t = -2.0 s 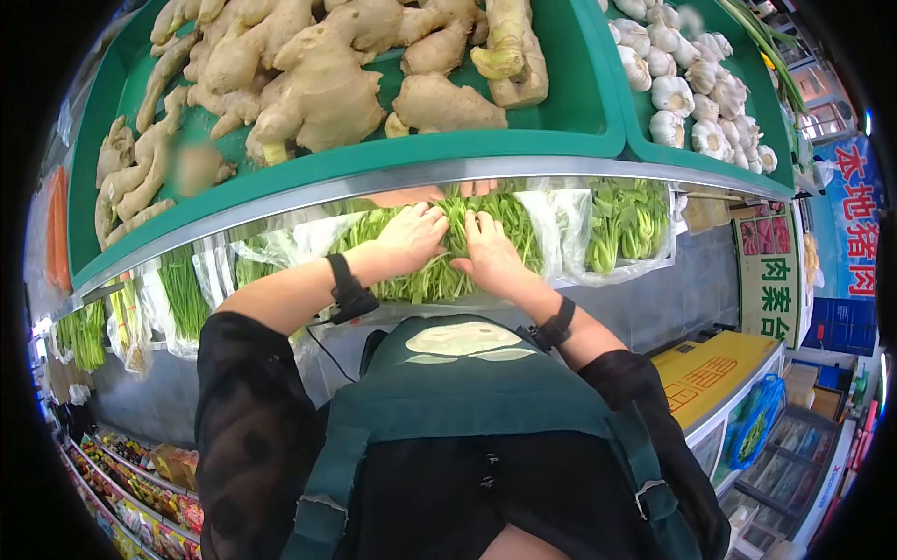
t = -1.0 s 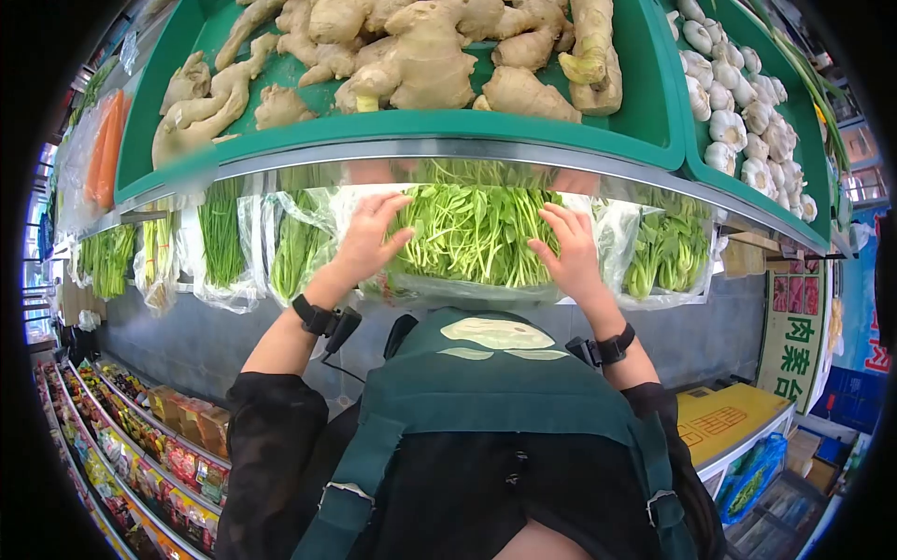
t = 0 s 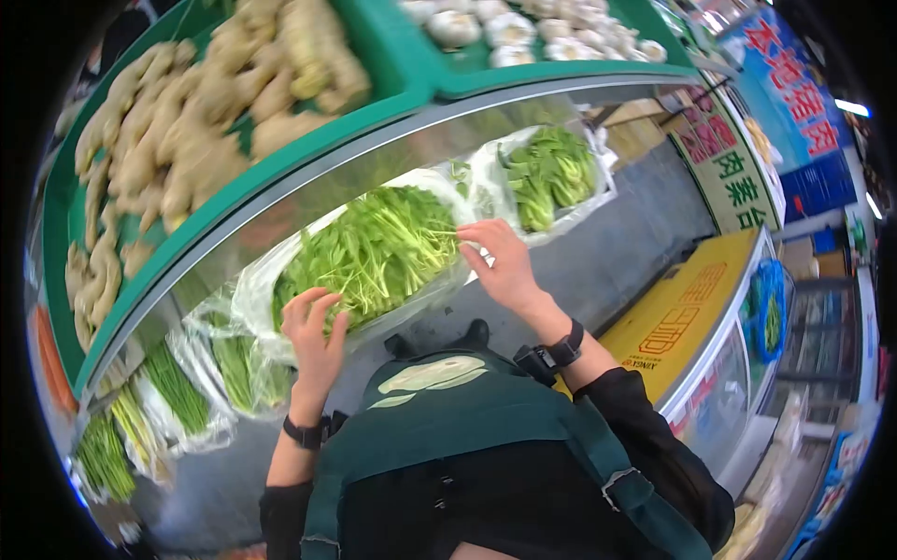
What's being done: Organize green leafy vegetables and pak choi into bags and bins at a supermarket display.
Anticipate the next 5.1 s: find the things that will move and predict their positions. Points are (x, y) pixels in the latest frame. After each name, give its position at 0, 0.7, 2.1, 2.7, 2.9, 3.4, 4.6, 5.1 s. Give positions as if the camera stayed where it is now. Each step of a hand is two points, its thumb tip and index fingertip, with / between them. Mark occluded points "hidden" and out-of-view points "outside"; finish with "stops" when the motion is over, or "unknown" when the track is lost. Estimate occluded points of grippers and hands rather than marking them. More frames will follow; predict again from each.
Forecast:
left hand: (332, 320)/(325, 306) (556, 240)/(546, 236) (500, 179)/(495, 182) (538, 202)/(537, 215) (545, 210)/(513, 214) (534, 201)/(520, 201) (557, 197)/(552, 191) (570, 197)/(561, 194)
right hand: (467, 248)/(467, 236) (668, 283)/(665, 280) (625, 199)/(620, 197) (568, 184)/(568, 161) (568, 180)/(566, 158) (594, 149)/(588, 144) (574, 192)/(569, 188) (591, 183)/(576, 181)

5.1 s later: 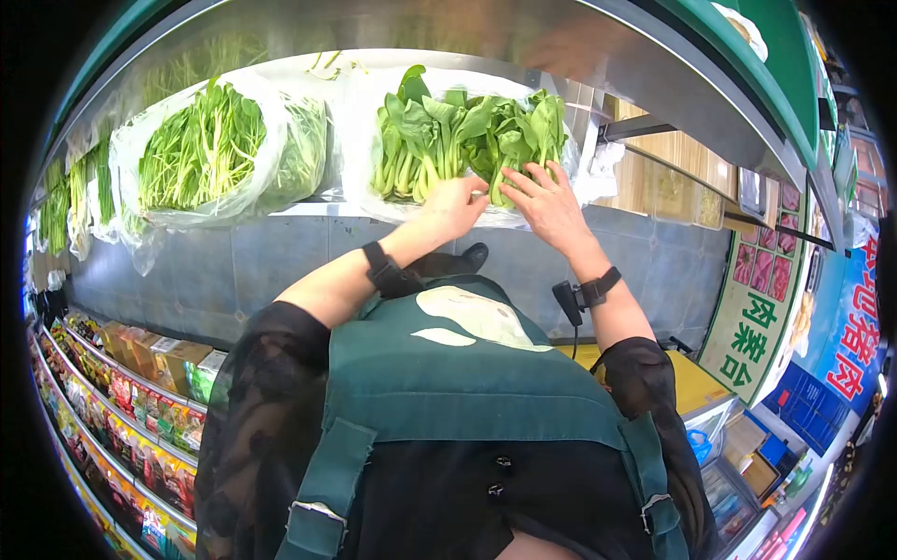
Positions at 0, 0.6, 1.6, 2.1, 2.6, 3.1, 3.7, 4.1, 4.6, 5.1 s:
bunch of loose pak choi leaves: hidden hidden (487, 142) (496, 156) (461, 167) (386, 153) (442, 138) (444, 130) (465, 130) (482, 143)
dark-leaved pak choi head: hidden hidden hidden hidden hidden hidden hidden (512, 147) (522, 150) (528, 155)
left hand: (482, 199)/(478, 188) (508, 195)/(516, 190) (497, 155)/(495, 156) (515, 180)/(517, 171) (482, 180)/(489, 176) (419, 170)/(418, 163) (477, 177)/(471, 169) (475, 164)/(475, 158) (493, 167)/(491, 162) (508, 181)/(504, 160)
right hand: (529, 203)/(508, 186) (510, 221)/(504, 186) (524, 217)/(528, 175) (519, 220)/(529, 170) (524, 203)/(532, 165) (495, 212)/(490, 183) (518, 199)/(531, 176) (499, 200)/(507, 182) (502, 188)/(511, 192) (516, 191)/(521, 194)

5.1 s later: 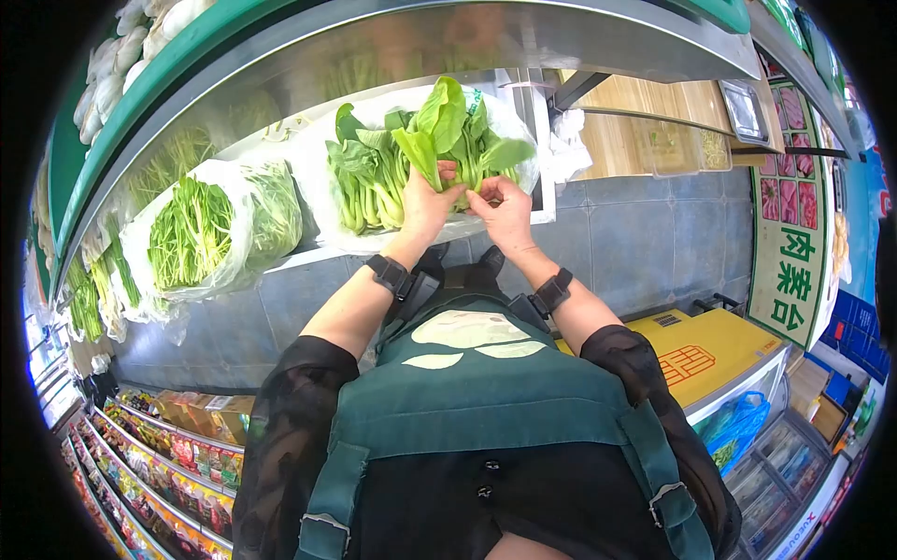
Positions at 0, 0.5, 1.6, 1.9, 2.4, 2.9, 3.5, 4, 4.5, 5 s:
bunch of loose pak choi leaves: (423, 157) (409, 162) (418, 154) (388, 161) (375, 176) (380, 163) (366, 173) (375, 170) (408, 147) (396, 156)
dark-leaved pak choi head: (469, 154) (451, 156) (453, 149) (432, 152) (429, 157) (441, 153) (449, 147) (451, 149) hidden hidden
left hand: (460, 185)/(450, 166) (453, 190)/(434, 173) (455, 191)/(425, 175) (443, 183)/(426, 180) (421, 178)/(416, 169) (431, 200)/(433, 187) (391, 184)/(401, 180) (412, 183)/(415, 180) (435, 167)/(442, 156) (425, 174)/(426, 156)
right hand: (470, 193)/(478, 194) (469, 193)/(482, 188) (454, 195)/(459, 196) (449, 187)/(459, 185) (459, 180)/(464, 179) (444, 178)/(450, 184) (469, 161)/(481, 180) (406, 227)/(411, 203) (448, 177)/(447, 162) (432, 163)/(426, 138)

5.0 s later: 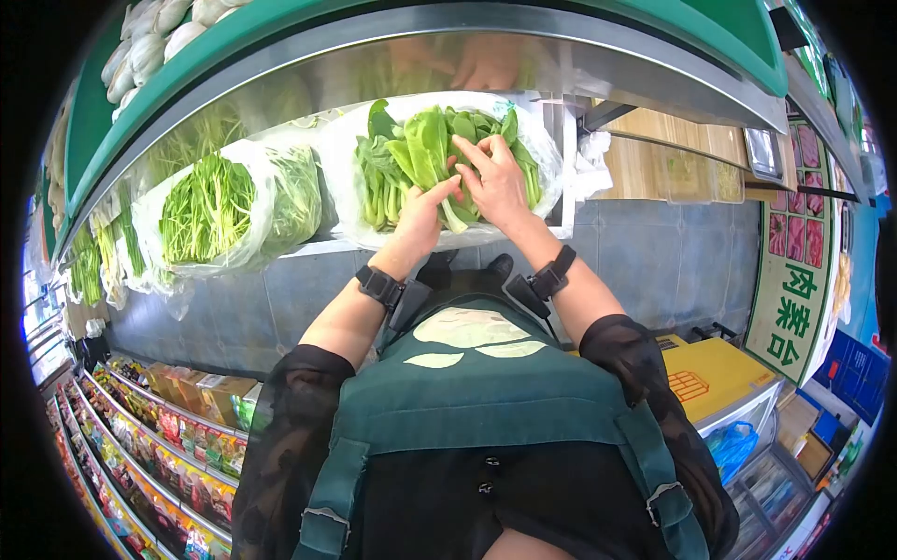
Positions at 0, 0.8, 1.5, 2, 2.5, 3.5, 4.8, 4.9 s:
bunch of loose pak choi leaves: (428, 158) (422, 164) (420, 162) (427, 159) (423, 157) (457, 149) (407, 162) (408, 167)
large pak choi head: hidden hidden hidden hidden hidden (519, 168) (459, 143) (454, 142)
left hand: (455, 180)/(456, 161) (449, 183)/(452, 185) (446, 183)/(452, 181) (455, 179)/(462, 166) (444, 173)/(458, 166) (479, 177)/(482, 170) (456, 194)/(450, 190) (456, 192)/(450, 188)
right hand: (463, 170)/(460, 144) (475, 148)/(458, 131) (470, 153)/(467, 142) (476, 147)/(482, 142) (467, 150)/(474, 143) (518, 196)/(539, 180) (463, 199)/(475, 172) (455, 206)/(475, 173)

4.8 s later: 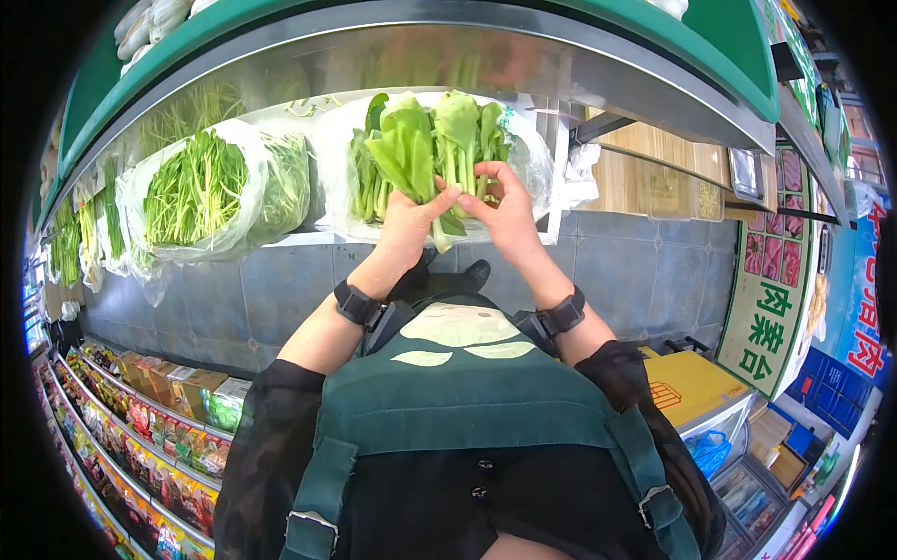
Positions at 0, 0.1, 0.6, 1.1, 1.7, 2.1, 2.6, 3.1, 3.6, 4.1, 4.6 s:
bunch of loose pak choi leaves: (408, 157) (407, 162) (400, 163) (403, 160) (393, 169) (422, 166) (420, 162) (403, 162) (454, 159) (480, 159) (444, 154)
large pak choi head: (460, 143) (455, 141) (465, 145) (474, 149) (500, 148) (498, 164) (489, 158) (524, 159) (527, 155) (524, 172) hidden
left hand: (453, 192)/(448, 188) (453, 190)/(447, 186) (444, 186)/(439, 180) (443, 191)/(446, 179) (427, 188)/(426, 180) (458, 196)/(457, 183) (460, 195)/(458, 174) (442, 185)/(444, 178) (474, 194)/(479, 184) (500, 187)/(504, 178) (465, 178)/(470, 167)
right hand: (459, 198)/(472, 173) (451, 204)/(472, 174) (454, 193)/(477, 172) (463, 182)/(476, 169) (517, 183)/(494, 149) (522, 178)/(482, 153) (485, 176)/(474, 164) (532, 167)/(502, 160) (516, 180)/(545, 177) (484, 214)/(500, 193) (514, 191)/(518, 176)

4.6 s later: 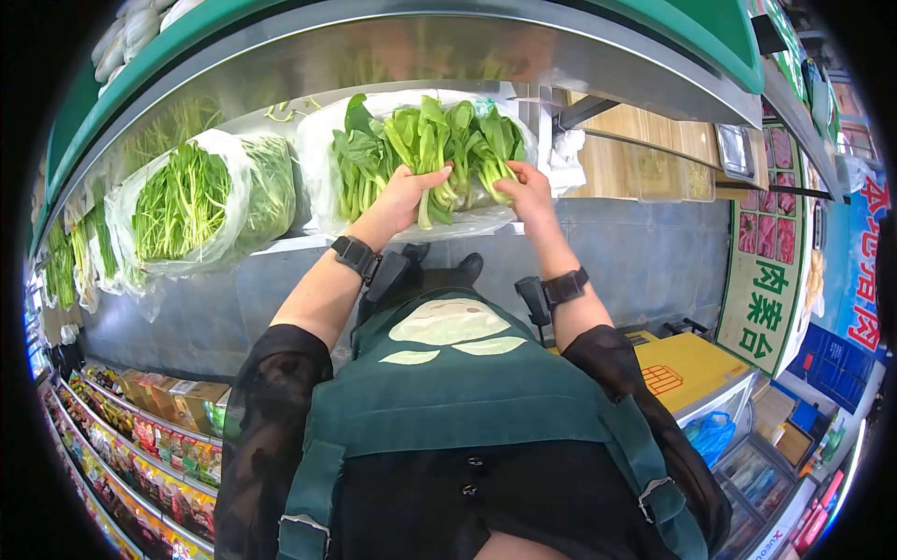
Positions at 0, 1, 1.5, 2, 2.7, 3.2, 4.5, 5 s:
bunch of loose pak choi leaves: (425, 148) (416, 161) (391, 165) (379, 171) (393, 169) (385, 168) (386, 164) (376, 170)
small pak choi head: (492, 161) (476, 149) (490, 149) (480, 150) (453, 150) (430, 156) (457, 157) (480, 148)
left hand: (447, 171)/(452, 161) (459, 187)/(456, 172) (439, 191)/(427, 178) (424, 203)/(417, 186) (441, 190)/(433, 182) (434, 197)/(426, 182) (437, 194)/(427, 175) (429, 198)/(424, 192)
right hand: (498, 181)/(502, 166) (492, 164)/(455, 155) (487, 160)/(473, 151) (487, 190)/(504, 166) (471, 197)/(487, 165) (446, 209)/(446, 185) (474, 181)/(478, 163) (487, 169)/(488, 161)

